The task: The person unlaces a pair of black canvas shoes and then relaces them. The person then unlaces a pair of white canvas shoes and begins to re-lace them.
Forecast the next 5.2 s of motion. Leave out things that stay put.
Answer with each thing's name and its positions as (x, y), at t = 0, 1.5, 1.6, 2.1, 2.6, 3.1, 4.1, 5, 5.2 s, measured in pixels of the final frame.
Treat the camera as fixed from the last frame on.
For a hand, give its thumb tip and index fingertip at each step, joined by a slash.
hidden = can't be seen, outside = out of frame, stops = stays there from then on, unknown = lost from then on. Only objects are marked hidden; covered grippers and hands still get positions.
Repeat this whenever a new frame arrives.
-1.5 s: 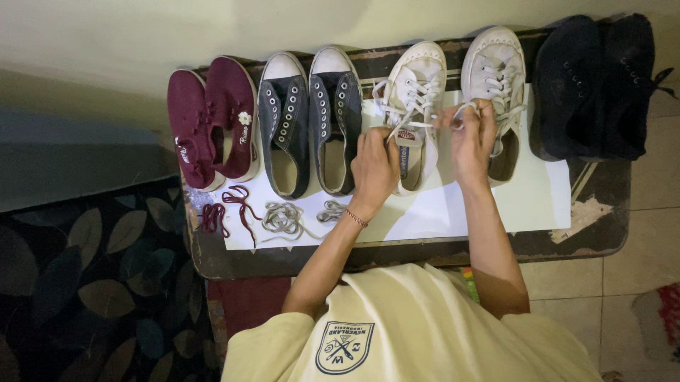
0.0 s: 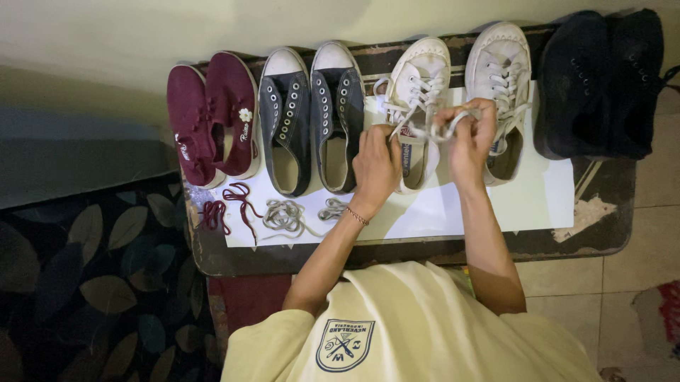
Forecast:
white shoelace: (427, 108) (427, 107) (427, 102) (425, 103) (422, 102) (422, 102) (427, 96) stops
left hand: (397, 138)/(391, 135) (396, 138)/(390, 135) (396, 138)/(390, 136) (396, 146)/(387, 150) (404, 143)/(393, 136) (402, 131)/(393, 124) (429, 125)/(427, 119) (427, 111)/(423, 109) (421, 110)/(421, 111)
right hand: (458, 110)/(463, 109) (457, 123)/(444, 117) (465, 115)/(456, 112) (486, 99)/(487, 88) (432, 147)/(449, 126) (458, 133)/(463, 132) stops

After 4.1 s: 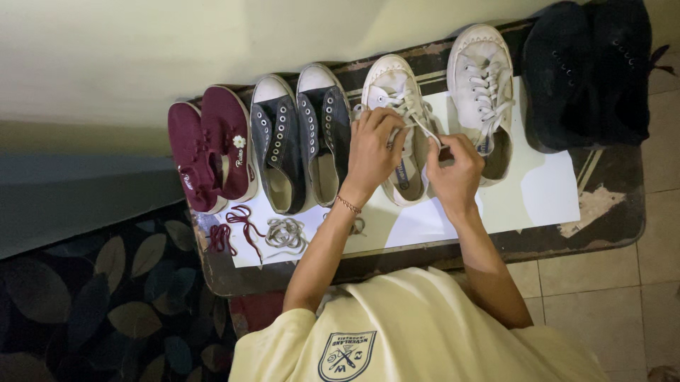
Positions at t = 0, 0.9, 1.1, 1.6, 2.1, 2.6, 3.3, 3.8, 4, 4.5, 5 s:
left hand: (404, 132)/(401, 127) (398, 120)/(395, 118) (391, 120)/(392, 120) (404, 125)/(390, 112) (404, 128)/(401, 121) (388, 124)/(382, 121) (404, 119)/(396, 112) (407, 132)/(402, 125) (406, 129)/(403, 128) (393, 125)/(386, 121) (406, 128)/(398, 112)

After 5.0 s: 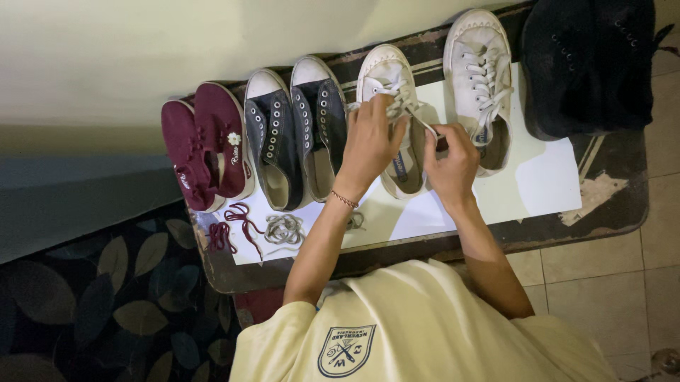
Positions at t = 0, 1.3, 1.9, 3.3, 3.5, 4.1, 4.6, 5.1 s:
white shoelace: (391, 93) (391, 96) (380, 103) (368, 100) (366, 102) (372, 102) (367, 104) (367, 107)
left hand: (403, 120)/(394, 104) (391, 150)/(397, 136) (353, 98)/(346, 100) (380, 145)/(372, 140) stops
right hand: (429, 131)/(433, 130) (429, 132)/(429, 114) (428, 131)/(428, 117) (390, 122)/(396, 117) (393, 118)/(400, 116) (427, 103)/(422, 96) (405, 107)/(416, 86) (391, 127)/(393, 112)

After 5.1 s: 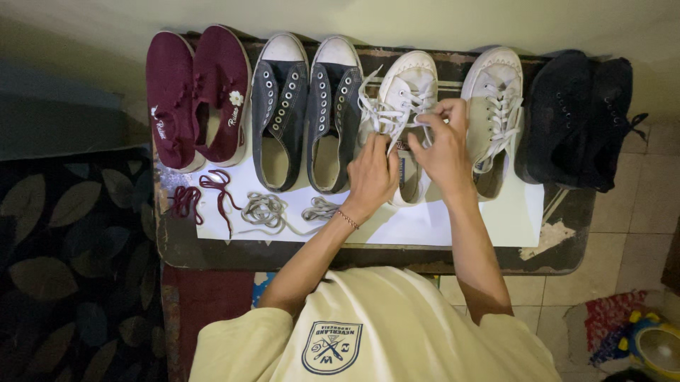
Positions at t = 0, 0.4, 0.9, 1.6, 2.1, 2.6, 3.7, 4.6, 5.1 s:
right hand: (412, 134)/(420, 121) (428, 124)/(439, 123) (462, 116)/(460, 116) (414, 134)/(425, 118) (422, 126)/(429, 119) (448, 120)/(452, 119) (433, 117)/(433, 110) (434, 120)/(440, 120) (423, 121)/(429, 120)

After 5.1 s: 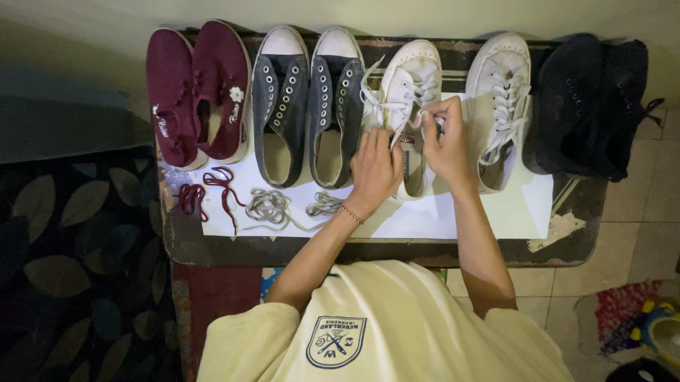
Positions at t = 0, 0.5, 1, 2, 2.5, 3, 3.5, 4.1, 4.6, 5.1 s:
white canvas shoe: (411, 119) (411, 118) (414, 118) (427, 120) stops
white shoelace: (402, 100) (411, 102) (420, 98) (440, 95) (445, 92) (446, 91) (446, 90) (443, 97) (445, 90) (443, 90)
left hand: (397, 145)/(392, 138) (396, 144)/(391, 137) (398, 145)/(392, 135) (401, 127)/(388, 133) (429, 122)/(427, 98) (433, 114)/(433, 105) (442, 114)/(439, 105) (447, 119)/(446, 106) (442, 122)/(451, 100) (441, 110)/(436, 100)
right hand: (426, 113)/(433, 113) (463, 107)/(455, 103) (463, 107)/(468, 93) (469, 131)/(473, 142) (463, 132)/(469, 142) stops

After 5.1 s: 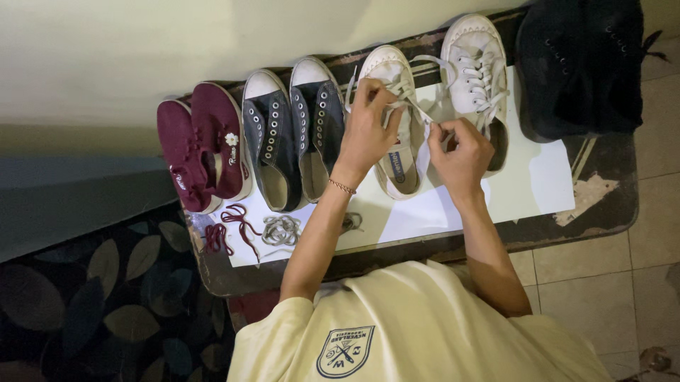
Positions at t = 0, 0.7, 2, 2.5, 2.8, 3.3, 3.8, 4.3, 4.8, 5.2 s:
left hand: (401, 110)/(393, 102) (385, 88)/(380, 88) (388, 111)/(398, 100) (398, 107)/(399, 93) (398, 113)/(398, 108) (396, 128)/(399, 124) (400, 137)/(408, 121) (407, 113)/(399, 109) (399, 115)/(396, 113) (396, 122)/(395, 118)

